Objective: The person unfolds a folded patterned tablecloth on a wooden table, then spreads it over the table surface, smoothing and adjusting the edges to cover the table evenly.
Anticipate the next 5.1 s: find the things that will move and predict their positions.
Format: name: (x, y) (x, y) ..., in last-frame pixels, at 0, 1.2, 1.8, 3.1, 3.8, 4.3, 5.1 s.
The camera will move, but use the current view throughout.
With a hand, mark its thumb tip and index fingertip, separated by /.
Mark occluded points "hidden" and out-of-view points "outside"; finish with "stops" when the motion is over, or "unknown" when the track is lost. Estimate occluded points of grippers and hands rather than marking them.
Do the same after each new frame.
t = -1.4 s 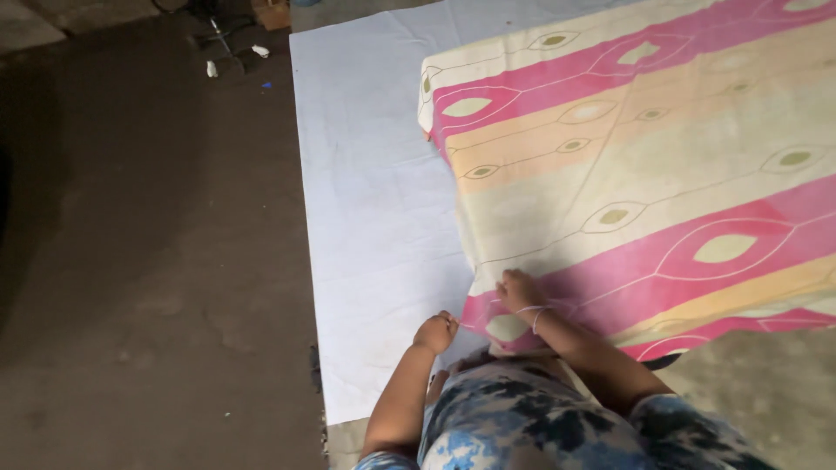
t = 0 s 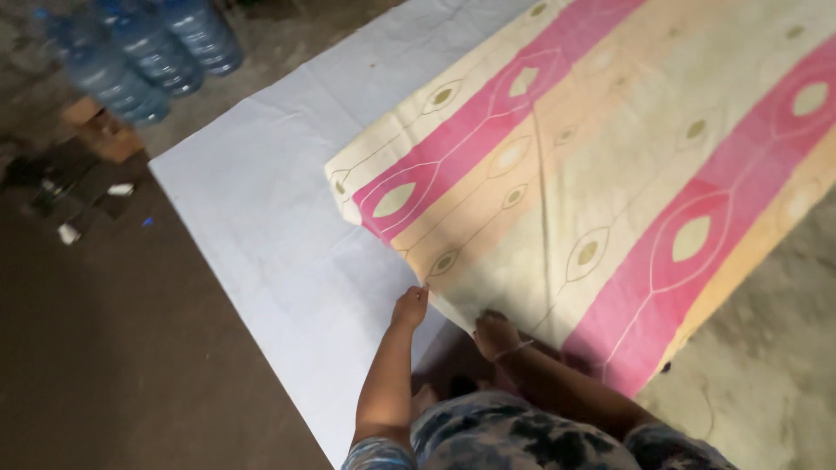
pink and cream striped tablecloth: (614, 170) (558, 179) (559, 170) (538, 158) (534, 168) (526, 176) (523, 183)
left hand: (426, 286)/(423, 292) (404, 248)/(408, 239) (407, 246)/(404, 247) (335, 177)/(344, 146) (305, 184)/(316, 168) (300, 171)/(306, 165) (347, 185)/(346, 193)
right hand: (474, 331)/(480, 327) (445, 292)/(450, 276) (440, 293)/(442, 289) (418, 246)/(412, 263) (425, 259)/(417, 272) (410, 261)/(405, 267) (457, 313)/(449, 318)

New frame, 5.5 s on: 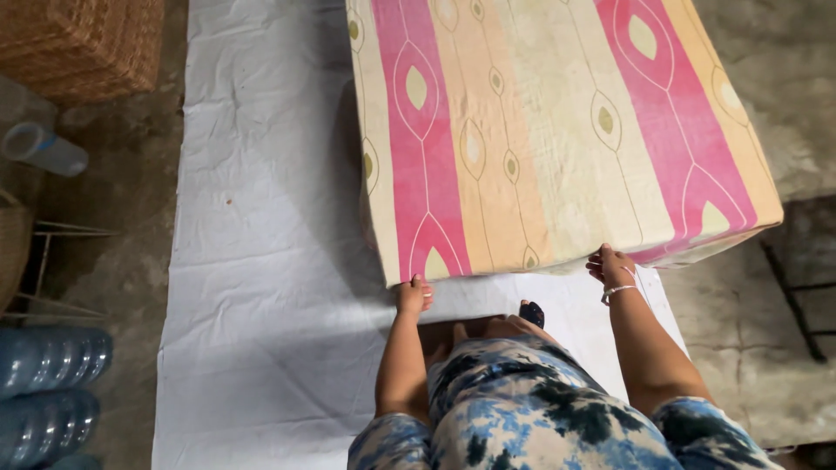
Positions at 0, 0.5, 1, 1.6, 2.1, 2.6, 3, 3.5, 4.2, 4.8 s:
pink and cream striped tablecloth: (542, 111) (545, 111) (578, 99) (636, 81) (633, 88) (625, 85) (639, 82) (711, 41) (767, 29) (748, 66)
left hand: (420, 273)/(429, 283) (417, 275)/(423, 278) (452, 269)/(454, 276) (520, 257)/(525, 267) (524, 264)/(524, 268) (523, 270)/(522, 276) (536, 259)/(533, 268) (628, 223)/(621, 228) (663, 228)/(653, 229) (633, 248)/(614, 239)
right hand: (605, 242)/(602, 251) (603, 251)/(602, 253) (672, 241)/(671, 244) (758, 220)/(786, 202) (740, 227)/(746, 222) (742, 238)/(740, 233) (741, 245)/(744, 235) (724, 232)/(719, 227) (752, 232)/(745, 228) (727, 217)/(723, 205)

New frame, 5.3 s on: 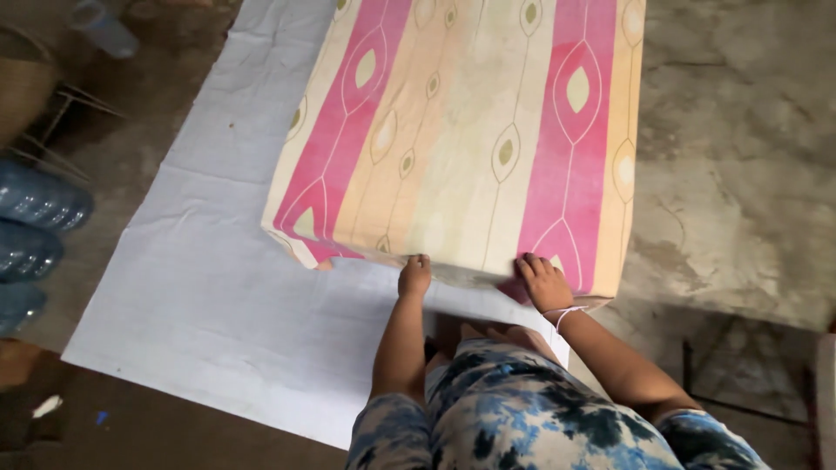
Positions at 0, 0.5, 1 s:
pink and cream striped tablecloth: (464, 124) (443, 97) (465, 100)
left hand: (426, 250)/(423, 256) (430, 255)/(431, 249) (451, 387)/(478, 388)
right hand: (527, 275)/(519, 260) (525, 296)/(524, 262) (539, 338)/(539, 316)

